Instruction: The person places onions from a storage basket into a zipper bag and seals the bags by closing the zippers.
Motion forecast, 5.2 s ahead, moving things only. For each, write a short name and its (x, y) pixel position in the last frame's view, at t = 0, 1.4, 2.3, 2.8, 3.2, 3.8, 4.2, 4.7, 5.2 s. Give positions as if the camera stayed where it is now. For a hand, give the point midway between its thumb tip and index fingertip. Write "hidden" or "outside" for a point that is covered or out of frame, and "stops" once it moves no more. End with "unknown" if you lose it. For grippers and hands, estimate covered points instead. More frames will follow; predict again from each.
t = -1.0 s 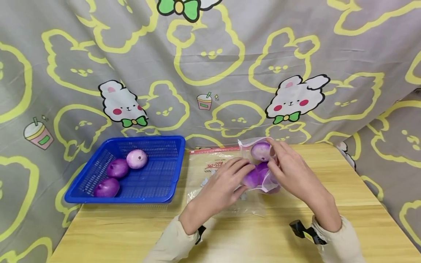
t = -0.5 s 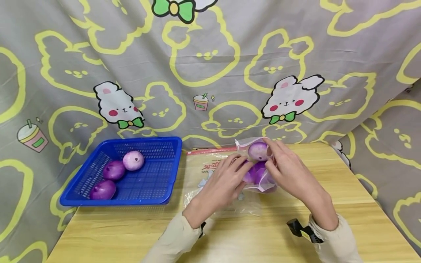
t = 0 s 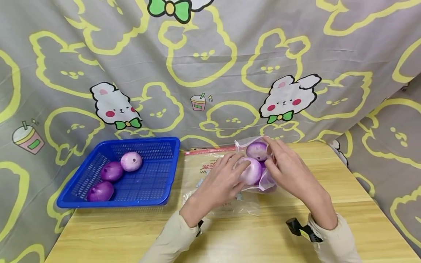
clear bag with pink zipper: (257, 165) (302, 201) (280, 195) (279, 197) (278, 197) (295, 190) (298, 189) (283, 193) (287, 198)
pale purple onion: (249, 171) (301, 217) (274, 216) (272, 226) (272, 226) (291, 214) hidden hidden hidden
left hand: (249, 174) (266, 185) (225, 170) (222, 175) (238, 169) (242, 173) (246, 177) (248, 178) (252, 184)
right hand: (267, 148) (317, 151) (353, 186) (324, 174) (325, 179) (359, 156) (249, 174) (256, 178) (263, 185)

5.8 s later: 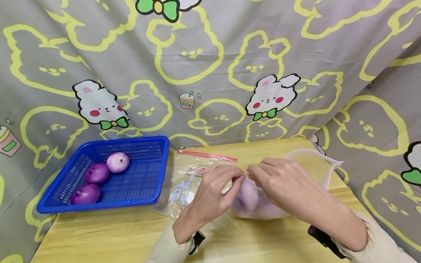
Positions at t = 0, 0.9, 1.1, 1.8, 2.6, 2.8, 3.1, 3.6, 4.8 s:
clear bag with pink zipper: (276, 189) (278, 196) (276, 195) (288, 199) (285, 195) (284, 194) (282, 193) (280, 191) (297, 187)
pale purple onion: hidden hidden hidden (286, 220) (286, 214) (285, 213) (283, 211) (280, 210) (295, 210)
left hand: (245, 179) (243, 179) (241, 177) (246, 175) (238, 173) (235, 172) (230, 171) (226, 169) (226, 164)
right hand: (258, 178) (255, 179) (258, 176) (283, 173) (291, 168) (292, 167) (299, 165) (312, 164) (360, 153)

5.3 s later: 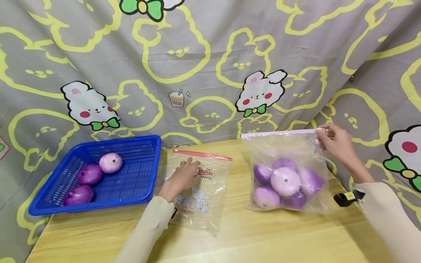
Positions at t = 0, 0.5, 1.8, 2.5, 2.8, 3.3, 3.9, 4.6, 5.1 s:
clear bag with pink zipper: (287, 172) (281, 172) (277, 170) stops
clear bag with red zipper: (197, 190) (197, 193) (167, 177) (176, 170) (154, 177) (159, 171) (162, 173) (137, 179) (142, 168)
pale purple onion: (285, 181) (281, 172) stops
left hand: (200, 172) (196, 182) (200, 170) (212, 171) (197, 182) (189, 187) (189, 178) (179, 183) (174, 183)
right hand: (320, 130) (304, 134) (227, 151) (225, 159) (235, 161) (232, 164) (235, 168) (200, 172) (197, 174)

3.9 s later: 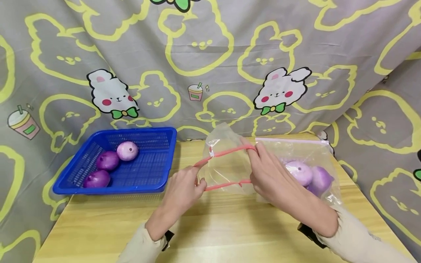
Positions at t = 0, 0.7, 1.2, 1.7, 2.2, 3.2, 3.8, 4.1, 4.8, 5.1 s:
clear bag with red zipper: (227, 159) (213, 166) (209, 165) (206, 165) (209, 163) (214, 161) stops
dark purple onion: (97, 180) (97, 180) (97, 180) (97, 180) (98, 179) (101, 177) (100, 173) (98, 169) (103, 159) (120, 154)
left hand: (205, 173) (195, 176) (190, 176) (168, 173) (117, 162) (102, 176) (101, 171) (100, 167) (109, 156) (121, 154)
right hand: (255, 165) (218, 167) (214, 169) (215, 162) (215, 159) (222, 154) stops

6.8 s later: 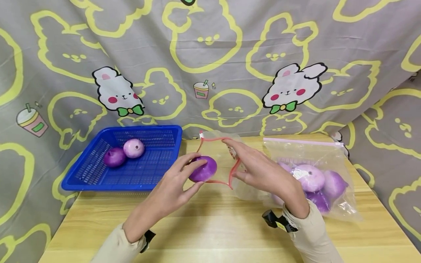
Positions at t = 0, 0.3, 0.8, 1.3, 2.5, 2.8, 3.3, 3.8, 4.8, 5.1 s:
left hand: (206, 174) (211, 175) (209, 175) (201, 174) (152, 158) (142, 156) (123, 154) (114, 155) stops

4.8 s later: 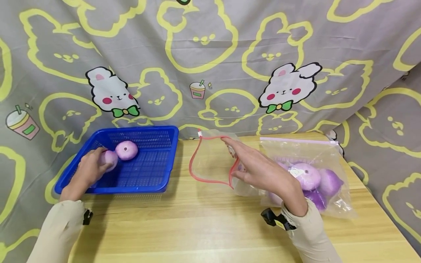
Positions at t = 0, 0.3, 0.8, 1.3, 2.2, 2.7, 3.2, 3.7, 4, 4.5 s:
purple and white onion: (108, 160) (110, 160) (113, 154) (125, 150) (156, 147) (175, 146) (202, 154) (205, 156) (209, 157) (210, 159)
left hand: (107, 157) (110, 156) (112, 151) (120, 146) (150, 143) (169, 142) (196, 151) (204, 159) (207, 161) (210, 165)

